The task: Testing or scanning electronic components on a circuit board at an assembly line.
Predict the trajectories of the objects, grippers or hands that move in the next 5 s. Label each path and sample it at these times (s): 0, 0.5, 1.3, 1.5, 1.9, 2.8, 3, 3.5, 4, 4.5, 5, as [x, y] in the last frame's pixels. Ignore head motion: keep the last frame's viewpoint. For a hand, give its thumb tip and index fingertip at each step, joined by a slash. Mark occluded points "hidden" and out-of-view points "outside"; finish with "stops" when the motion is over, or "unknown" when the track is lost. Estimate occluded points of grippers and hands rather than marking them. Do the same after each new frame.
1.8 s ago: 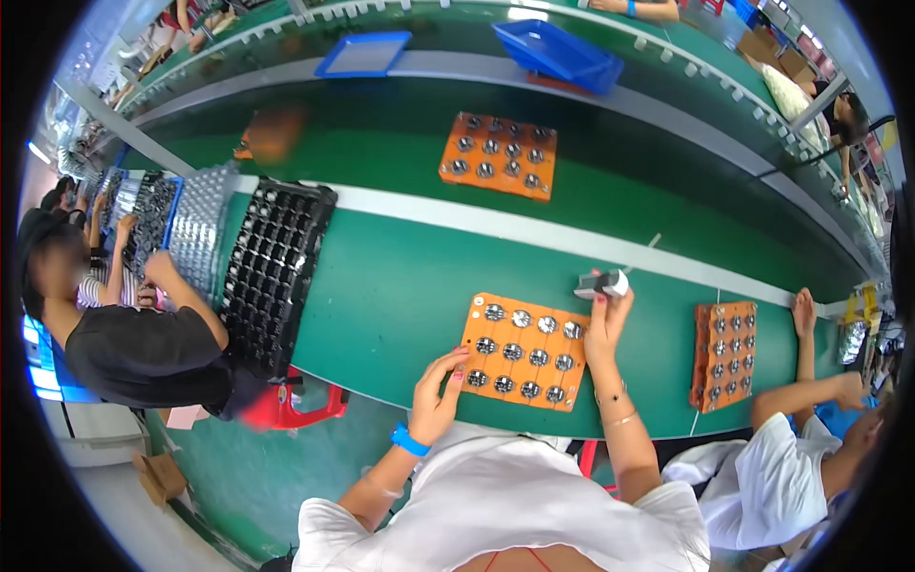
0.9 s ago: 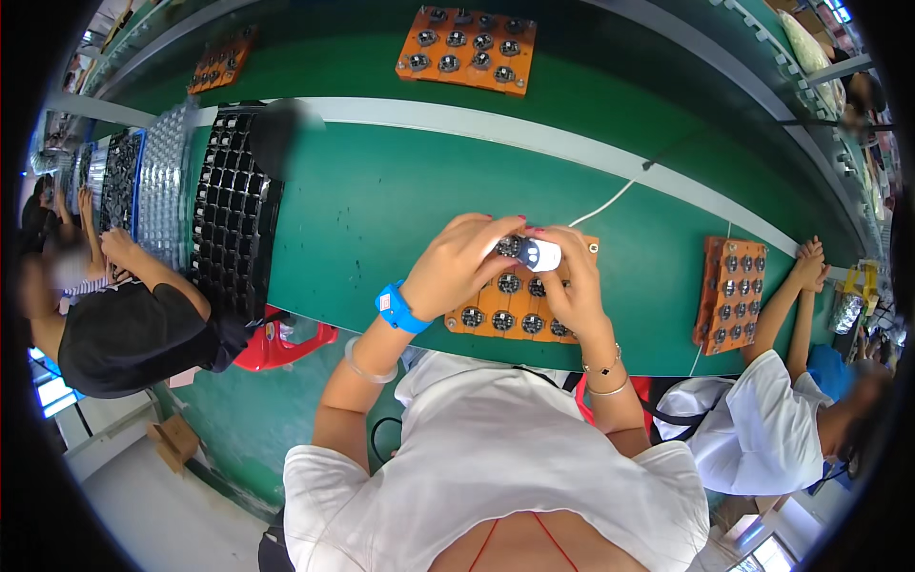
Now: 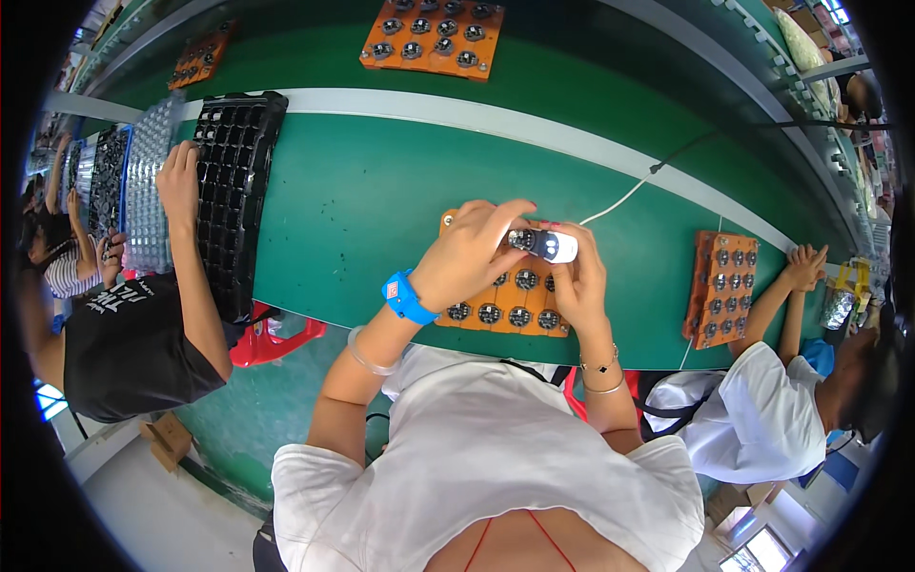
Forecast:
white corded tester with black tape: [552, 246] [590, 249] [607, 255] [600, 260] [614, 288] [575, 297] [563, 297] [548, 289] [556, 288] [508, 289] [507, 326]
left hand: [522, 255]/[527, 207] [536, 255]/[549, 216] [566, 260]/[583, 224] [569, 264]/[586, 223] [555, 287]/[565, 260] [533, 298]/[538, 273] [539, 301]/[542, 275] [501, 295]/[504, 267] [482, 290]/[482, 260] [478, 295]/[472, 264] [462, 327]/[456, 311]
right hand: [549, 256]/[551, 230] [581, 259]/[587, 235] [601, 265]/[607, 244] [592, 268]/[600, 244] [608, 295]/[616, 271] [574, 305]/[577, 280] [564, 304]/[562, 278] [549, 298]/[550, 270] [547, 297]/[555, 268] [512, 294]/[508, 268] [510, 334]/[510, 309]

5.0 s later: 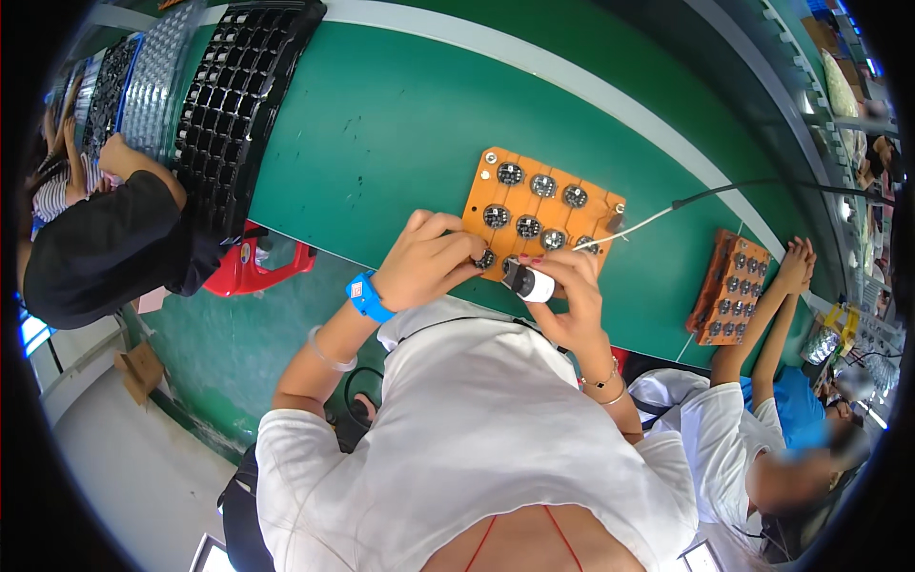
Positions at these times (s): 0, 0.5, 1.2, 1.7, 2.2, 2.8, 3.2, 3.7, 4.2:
white corded tester with black tape: [529, 283] [551, 279] [570, 293] [584, 303] [611, 305] [691, 322] [717, 345] [715, 338] hidden
orange tray of round components: [540, 223] [540, 223] [540, 223] [540, 223] [540, 223] [540, 223] [545, 216] [622, 64] [629, 28]
left hand: [477, 277]/[475, 259] [480, 275]/[481, 252] [512, 284]/[516, 270] [550, 299]/[557, 284] [554, 296]/[570, 280] [542, 299]/[560, 276] [505, 274]/[514, 210] [605, 102]/[622, 36] [737, 241]/[725, 232]
right hand: [529, 292]/[537, 264] [538, 288]/[554, 261] [567, 298]/[580, 273] [578, 306]/[591, 282] [603, 312]/[619, 289] [686, 336]/[702, 316] [718, 357]/[721, 345] [717, 345]/[721, 327] [719, 359]/[726, 343]

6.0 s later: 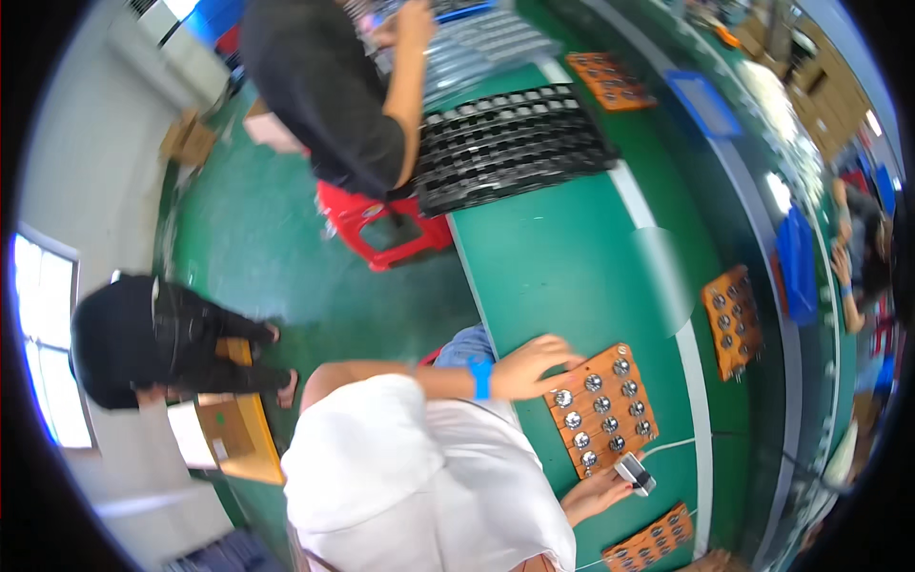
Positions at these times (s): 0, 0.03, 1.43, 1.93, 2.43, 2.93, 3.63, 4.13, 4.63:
white corded tester with black tape: [635, 475] [638, 481] [627, 410] [624, 418] [641, 436] [630, 438] [631, 455] [612, 474] [617, 481]
left hand: [569, 382]/[586, 358] [581, 378]/[598, 354] [596, 384]/[630, 363] [607, 396]/[630, 385] [608, 396]/[640, 386] [617, 422]/[648, 415] [627, 434]/[653, 431] [588, 445]/[613, 438] [589, 443]/[615, 437]
right hand: [633, 484]/[645, 463] [637, 488]/[649, 465] [613, 411]/[638, 403] [613, 421]/[634, 410] [624, 432]/[648, 428] [618, 437]/[641, 427] [618, 451]/[642, 444] [601, 471]/[625, 466] [602, 474]/[626, 472]

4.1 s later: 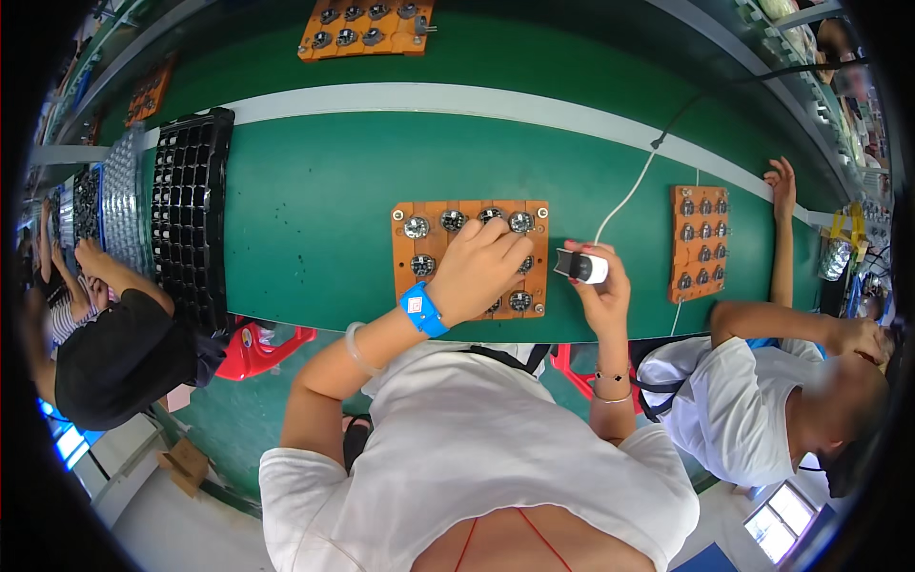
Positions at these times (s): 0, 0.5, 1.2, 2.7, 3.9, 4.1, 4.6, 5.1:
white corded tester with black tape: [580, 266] [591, 268] [540, 273] [551, 269] [570, 263] [533, 272] [509, 278] [494, 282]
left hand: [522, 279]/[528, 252] [518, 279]/[526, 251] [487, 277]/[490, 267] [480, 281]/[487, 270] [481, 283]/[478, 267] [461, 282]/[462, 266] [468, 287]/[467, 258] [430, 284]/[429, 262]
right hand: [569, 276]/[580, 248] [570, 281]/[588, 253] [535, 282]/[537, 253] [543, 280]/[550, 251] [553, 275]/[570, 244] [528, 283]/[531, 253] [509, 287]/[510, 259] [498, 282]/[486, 257]

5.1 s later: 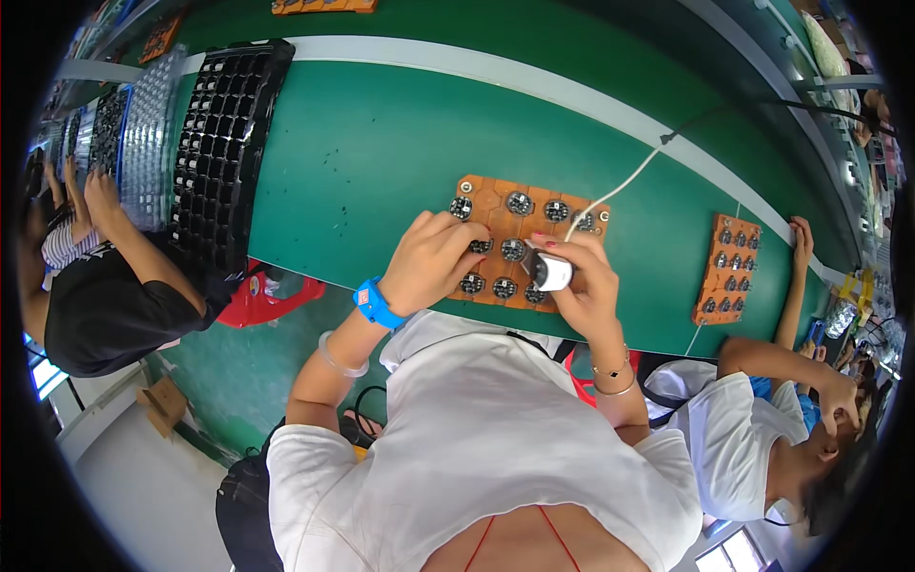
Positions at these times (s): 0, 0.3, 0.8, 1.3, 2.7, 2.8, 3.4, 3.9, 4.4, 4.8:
white corded tester with black tape: [548, 270] [532, 268] [543, 313] [516, 314] [580, 316] [573, 322] [609, 317] [620, 296] [615, 294] [611, 305]
left hand: [477, 261]/[484, 238] [499, 268]/[503, 239] [473, 299]/[465, 284] [485, 311]/[477, 296] [535, 315]/[546, 297] [541, 319]/[550, 301] [553, 308]/[566, 293] [551, 309]/[560, 303] [557, 306]/[565, 298] [558, 307]/[568, 302]
right hand: [549, 271]/[546, 245] [531, 272]/[527, 242] [532, 316]/[540, 292] [515, 315]/[513, 288] [577, 320]/[584, 299] [571, 322]/[576, 300] [599, 322]/[615, 300] [604, 302]/[625, 284] [601, 300]/[621, 283] [597, 313]/[617, 292]

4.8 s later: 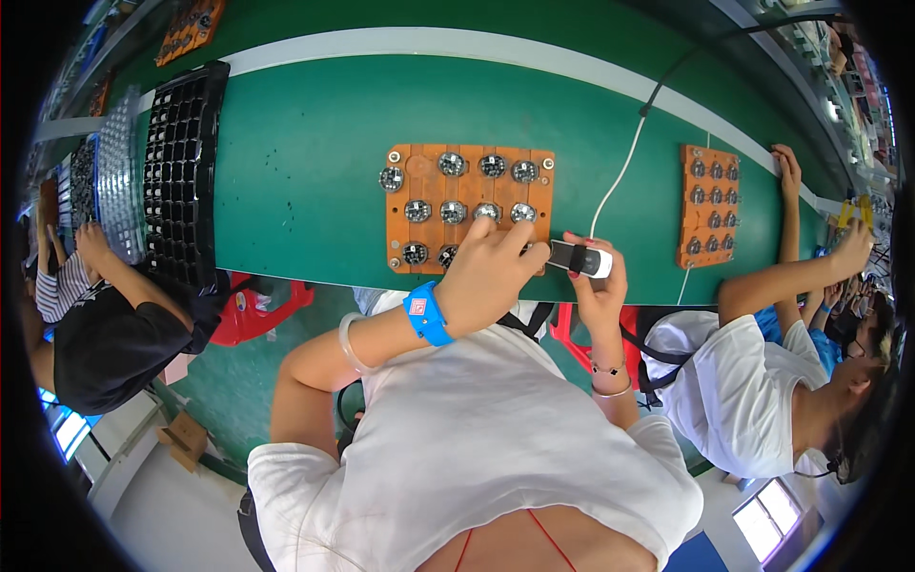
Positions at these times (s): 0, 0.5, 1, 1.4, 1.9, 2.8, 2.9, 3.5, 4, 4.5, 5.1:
white corded tester with black tape: [580, 259] [589, 265] [750, 233] [752, 227] [686, 187] [568, 147] [590, 151] [593, 161] [529, 162] [515, 175] [580, 230]
orange tray of round components: [469, 209] [469, 209] [472, 208] [491, 123] outside outside outside outside stops
orange tray of round components: [709, 206] [709, 206] [703, 209] [705, 211] [607, 188] [464, 207] [447, 203] [455, 223] [455, 223] [455, 223] [466, 211]
left hand: [519, 268]/[529, 261] [531, 270]/[538, 257] [453, 285]/[430, 227] [466, 192]/[424, 119] [538, 34]/outside outside outside [439, 174]/[452, 159] [428, 188]/[432, 158] [443, 192]/[449, 150] [408, 202]/[413, 159]
right hand: [567, 269]/[584, 243] [586, 273]/[602, 243] [743, 235]/[758, 236] [745, 226]/[761, 229] [679, 192]/[691, 179] [557, 164]/[565, 133] [580, 169]/[591, 139] [588, 172]/[596, 144] [521, 176]/[530, 144] [507, 189]/[517, 158] [568, 232]/[592, 211]

